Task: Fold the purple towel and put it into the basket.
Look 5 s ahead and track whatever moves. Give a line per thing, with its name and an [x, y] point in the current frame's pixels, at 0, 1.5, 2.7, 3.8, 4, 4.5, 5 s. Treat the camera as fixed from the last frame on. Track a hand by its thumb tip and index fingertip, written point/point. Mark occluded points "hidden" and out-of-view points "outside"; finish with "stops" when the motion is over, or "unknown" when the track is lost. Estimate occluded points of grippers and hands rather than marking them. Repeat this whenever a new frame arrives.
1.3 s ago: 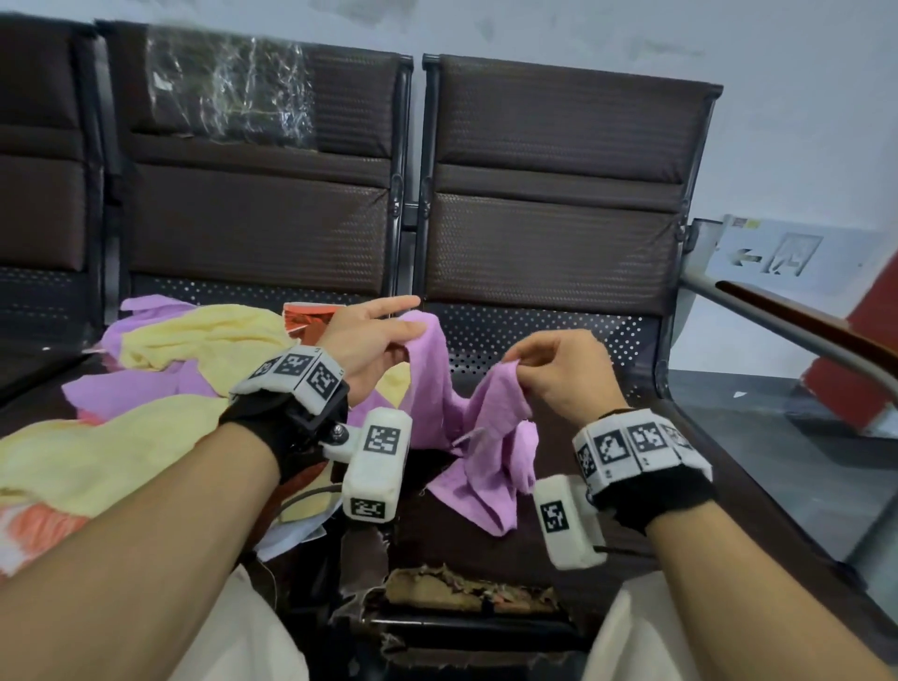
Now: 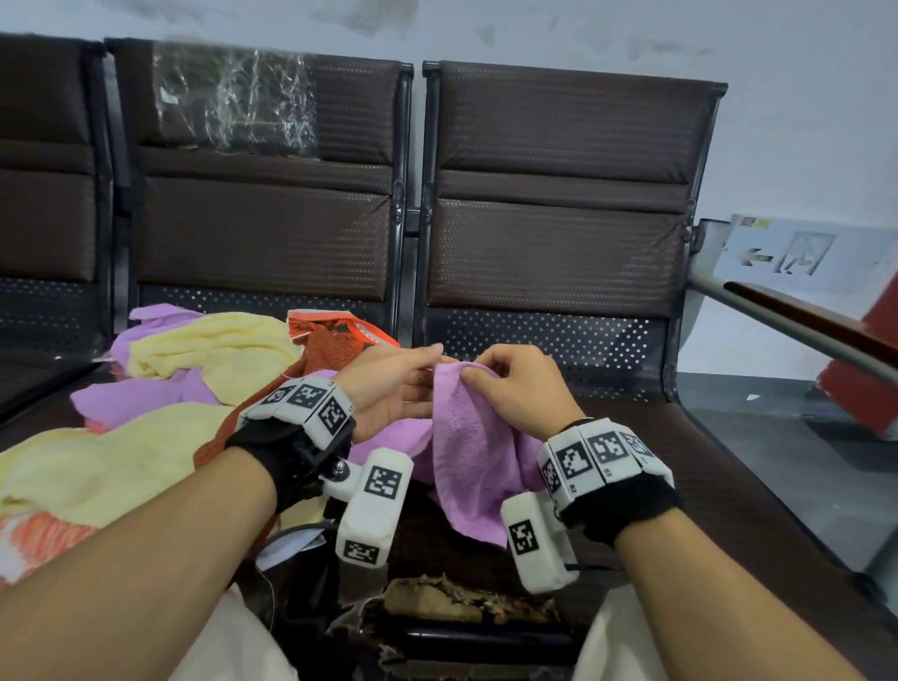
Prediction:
purple towel: [470, 442] [412, 438] [414, 471] [534, 390] [499, 422] [486, 443] [487, 455]
left hand: [451, 354]/[467, 370] [289, 329]/[315, 331] [301, 391]/[308, 389] [343, 228]/[348, 236] [365, 288]/[377, 293] [353, 328]/[373, 324] [352, 356]/[380, 356]
right hand: [464, 366]/[465, 378] [558, 392]/[551, 391] [569, 457]/[586, 450] [718, 212]/[709, 239] [681, 290]/[668, 300] [610, 343]/[622, 340] [620, 362]/[611, 348]

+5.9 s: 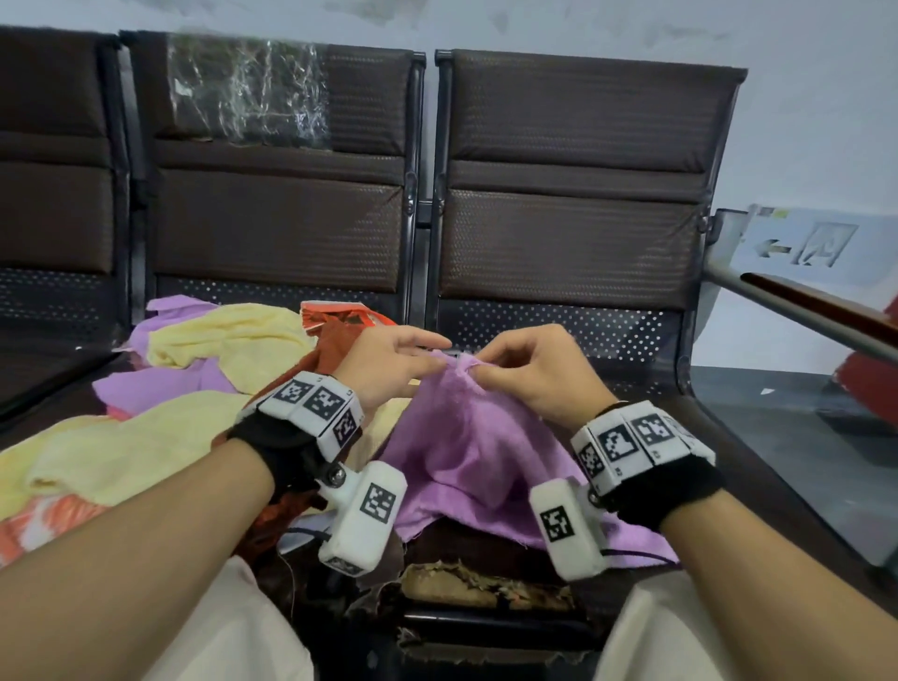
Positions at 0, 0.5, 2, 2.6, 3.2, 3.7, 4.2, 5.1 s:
purple towel: [474, 456] [475, 465] [495, 363] [510, 265] [512, 545] [505, 484] [501, 492] [510, 516]
left hand: [442, 365]/[452, 347] [458, 375]/[472, 370] [429, 206]/[399, 221] [462, 175]/[480, 171] [460, 503]/[469, 495] [463, 411]/[464, 401] [449, 457]/[445, 417] [451, 501]/[456, 501]
right hand: [465, 371]/[467, 374] [455, 379]/[470, 386] [571, 150]/[579, 170] [616, 184]/[612, 177] [588, 513]/[589, 520] [560, 467]/[568, 457] [548, 506]/[557, 478] [573, 531]/[566, 506]

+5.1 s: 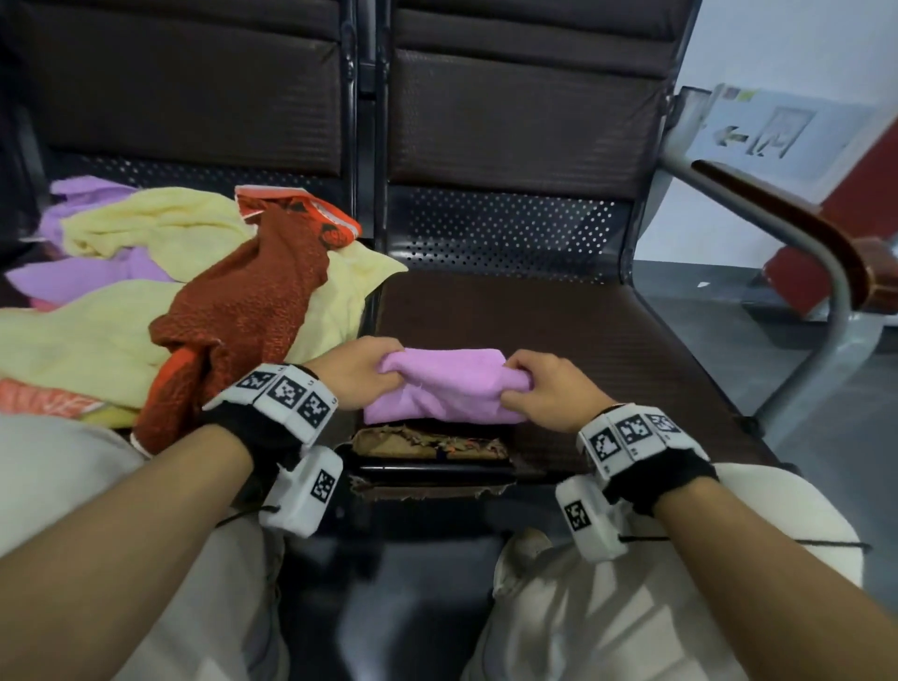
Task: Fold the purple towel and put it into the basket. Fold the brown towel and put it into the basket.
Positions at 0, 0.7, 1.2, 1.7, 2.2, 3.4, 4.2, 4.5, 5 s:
purple towel: [449, 386] [438, 374] [509, 322] outside outside hidden hidden hidden hidden
brown towel with white and orange trim: [246, 306] [246, 306] [246, 306] [246, 306] [246, 306] [246, 306] [235, 314] [264, 308] [419, 283]
left hand: [396, 375]/[401, 376] [401, 354]/[400, 325] [499, 360]/[501, 327] [874, 424]/[865, 397] outside [555, 289]/[556, 295] [211, 302]/[213, 292] [278, 219]/[273, 214] [397, 162]/[407, 158]
right hand: [503, 396]/[500, 377] [472, 355]/[488, 366] [548, 280]/[586, 239] outside outside [624, 291]/[611, 294] [251, 316]/[251, 314] [329, 242]/[328, 243] [451, 206]/[436, 200]

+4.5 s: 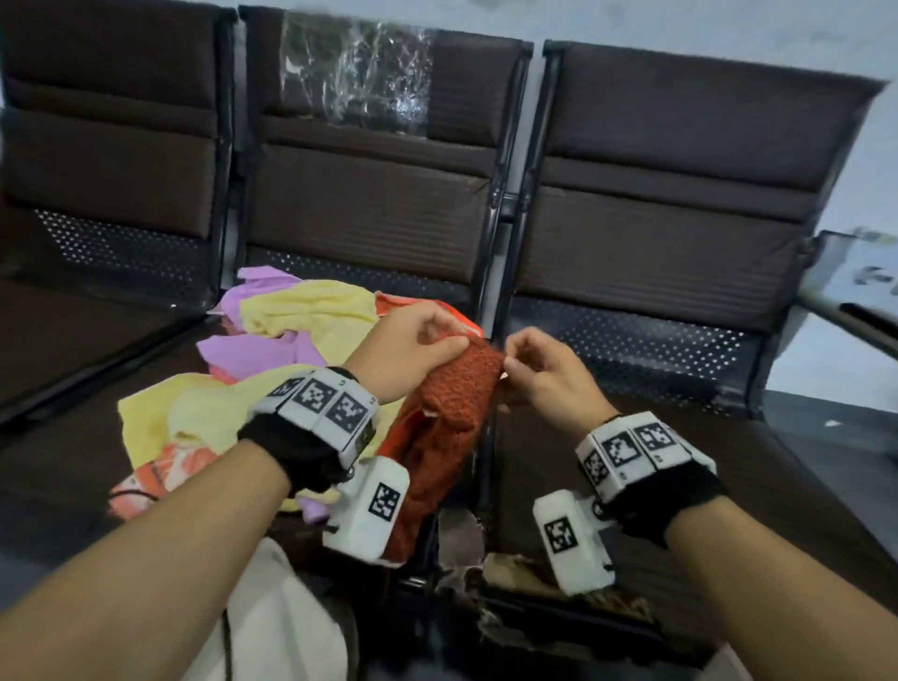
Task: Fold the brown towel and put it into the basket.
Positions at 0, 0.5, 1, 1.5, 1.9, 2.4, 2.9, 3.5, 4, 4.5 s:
brown towel with white and orange trim: [442, 421] [609, 423] [622, 428] [625, 443] [657, 487] [691, 488] [623, 470] [600, 471] [596, 481] [595, 452]
left hand: [466, 339]/[465, 336] [593, 305]/[599, 301] [603, 381]/[599, 382] [598, 396]/[586, 394] [675, 324]/[654, 333] [644, 368]/[628, 391] [578, 399]/[572, 372] [563, 371]/[559, 379] [547, 396]/[526, 412] [613, 376]/[600, 371]
right hand: [501, 362]/[507, 366] [633, 346]/[624, 342] [662, 351]/[652, 360] [668, 356]/[662, 364] [677, 369]/[665, 360] [737, 334]/[738, 322] [702, 368]/[685, 365] [653, 428]/[667, 421] [694, 457]/[704, 465] [603, 373]/[608, 385]

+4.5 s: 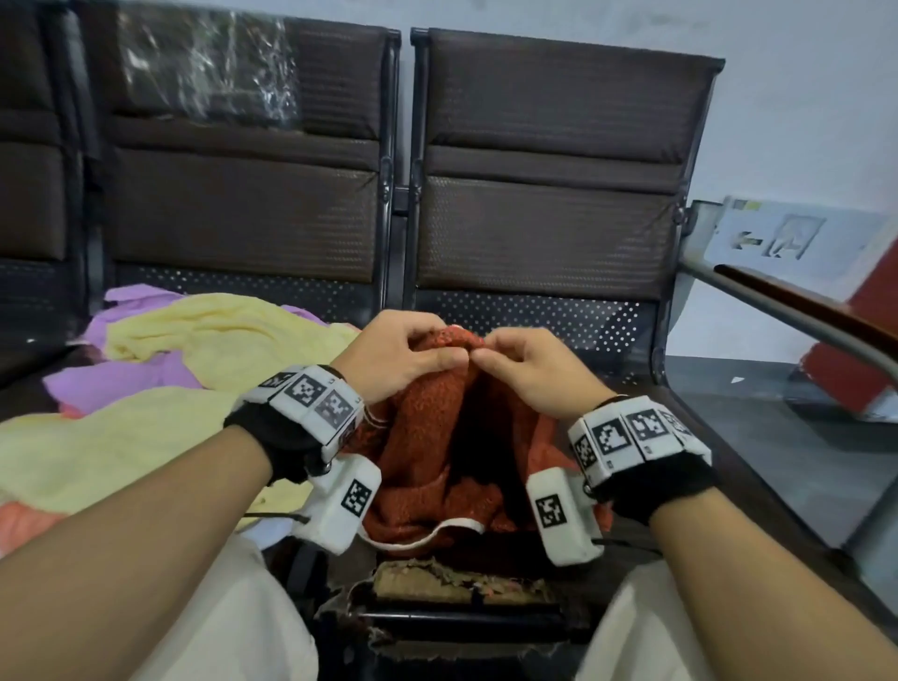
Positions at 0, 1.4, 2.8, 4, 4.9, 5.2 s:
brown towel with white and orange trim: [452, 435] [457, 432] [462, 427] [445, 441] [487, 389] [477, 421]
left hand: [469, 353]/[461, 350] [432, 326]/[446, 321] [403, 298]/[430, 314] [306, 285]/[322, 295] [285, 190]/[306, 198] [337, 251]/[351, 265]
right hand: [469, 353]/[471, 365] [470, 323]/[471, 331] [477, 376]/[525, 381] [593, 358]/[603, 370] [709, 222]/[720, 231] [631, 291]/[627, 308]

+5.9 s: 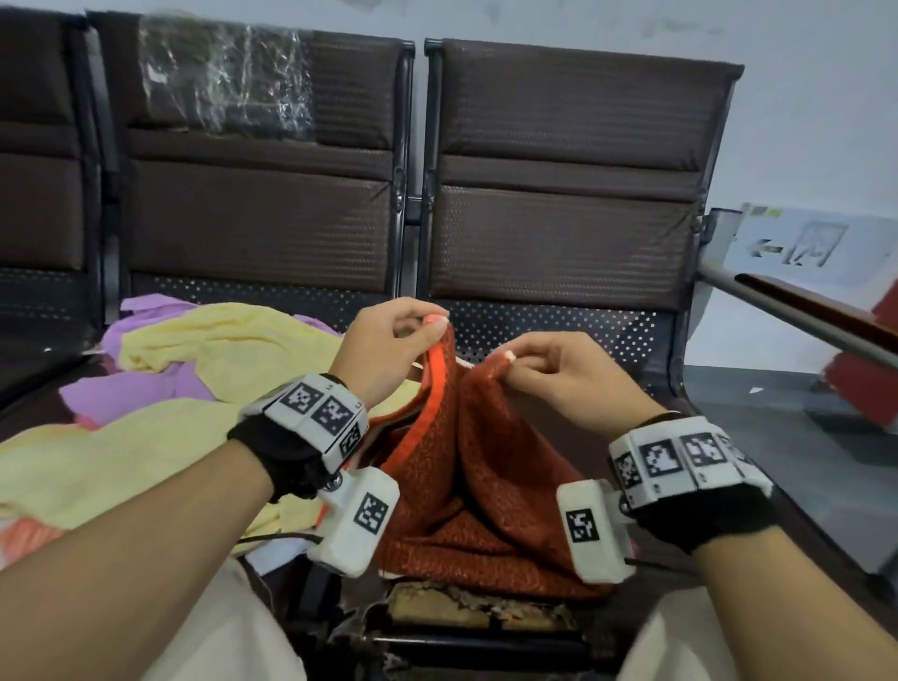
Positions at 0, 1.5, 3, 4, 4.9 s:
brown towel with white and orange trim: [474, 470] [452, 475] [515, 290] [484, 507] [494, 518]
left hand: [441, 320]/[450, 316] [389, 335]/[396, 355] [447, 217]/[457, 205] [437, 419]/[434, 406] [461, 564]/[459, 524]
right hand: [505, 378]/[487, 371] [490, 384]/[489, 333] [629, 233]/[620, 224] [528, 478]/[535, 472] [537, 538]/[554, 552]

